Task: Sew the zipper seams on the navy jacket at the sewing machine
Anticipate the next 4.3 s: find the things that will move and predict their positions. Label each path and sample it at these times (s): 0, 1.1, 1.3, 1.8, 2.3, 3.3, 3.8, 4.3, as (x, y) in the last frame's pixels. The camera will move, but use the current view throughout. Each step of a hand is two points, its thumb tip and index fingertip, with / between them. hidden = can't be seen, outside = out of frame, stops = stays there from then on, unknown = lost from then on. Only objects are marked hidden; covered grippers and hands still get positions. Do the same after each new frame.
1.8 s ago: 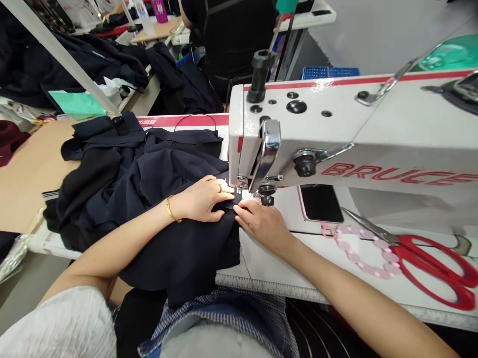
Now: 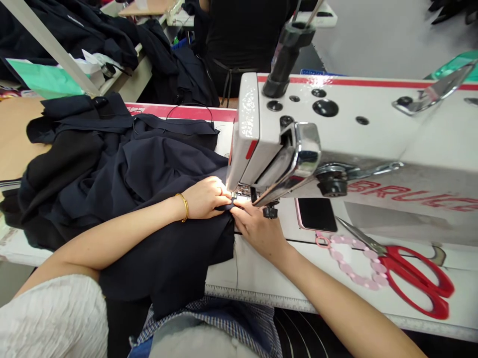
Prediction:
navy jacket: (138, 184) (126, 189) (126, 188) (131, 186) (143, 188) (137, 211) (68, 267) (158, 236)
left hand: (227, 208)/(227, 206) (210, 206)/(220, 205) (214, 207)/(217, 206) (223, 181)/(220, 180) (226, 173)/(226, 175) (130, 306)/(130, 275) unknown
right hand: (236, 213)/(232, 211) (232, 221)/(222, 212) (226, 228)/(218, 223) (228, 225)/(224, 223) (239, 219)/(233, 218) (221, 261)/(219, 264) (161, 321)/(153, 279) (224, 336)/(209, 339)

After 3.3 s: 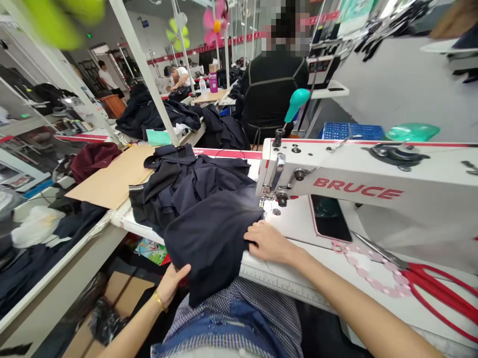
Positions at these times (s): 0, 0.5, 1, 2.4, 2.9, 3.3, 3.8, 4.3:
navy jacket: (202, 204) (193, 204) (211, 220) (213, 197) (209, 201) (207, 198) (211, 198) (213, 198)
left hand: (188, 264)/(183, 253) (219, 170)/(221, 174) (211, 222)/(221, 197) (257, 210)/(259, 207) (254, 222)/(259, 221) (255, 223)/(261, 210) (257, 215)/(261, 214) (264, 216)/(263, 216)
right hand: (252, 243)/(250, 247) (211, 269)/(206, 247) (252, 297)/(241, 299) (262, 235)/(256, 233) (262, 226)/(262, 226) (259, 224)/(262, 214) (261, 226)/(263, 225) (262, 226)/(263, 226)

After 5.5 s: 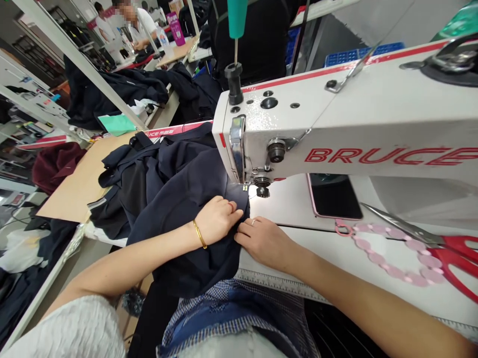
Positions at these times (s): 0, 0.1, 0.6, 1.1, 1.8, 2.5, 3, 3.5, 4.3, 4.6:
navy jacket: (179, 199) (180, 199) (175, 197) (178, 194) (176, 198) (173, 209) (181, 214) (171, 207) (175, 207) (174, 204)
left hand: (239, 217)/(241, 213) (244, 220)/(245, 216) (237, 213)/(244, 210) (227, 199)/(231, 197) (241, 215)/(245, 213) (183, 184)/(183, 187) (182, 200)/(182, 199) (229, 247)/(229, 245) (225, 261)/(224, 257) (231, 272)/(224, 262)
right hand: (243, 238)/(241, 241) (242, 239)/(239, 241) (241, 231)/(240, 232) (246, 210)/(245, 212) (243, 233)/(239, 231) (199, 321)/(205, 289) (229, 329)/(221, 324) (213, 219)/(214, 215) (236, 258)/(232, 246) (236, 262)/(230, 254)

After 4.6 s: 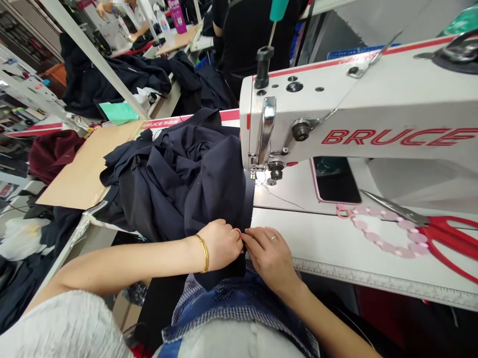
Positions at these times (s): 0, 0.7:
left hand: (242, 251)/(235, 243) (243, 210)/(248, 202)

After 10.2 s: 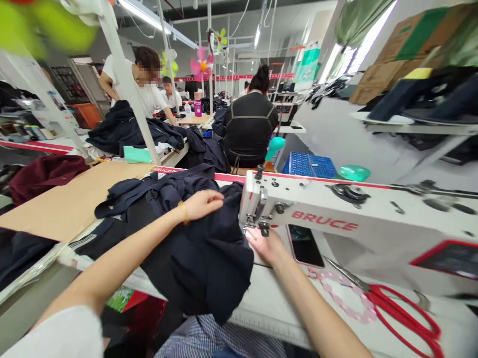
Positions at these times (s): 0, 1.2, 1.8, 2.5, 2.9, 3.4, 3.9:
navy jacket: (196, 237) (190, 226) (189, 233) (195, 233) (195, 231) (189, 231) (186, 230)
left hand: (221, 207)/(224, 200) (225, 259)/(218, 228) (215, 250)/(223, 227) (234, 258)/(232, 249) (245, 260)/(245, 259) (239, 257)/(240, 253) (230, 241)/(234, 239)

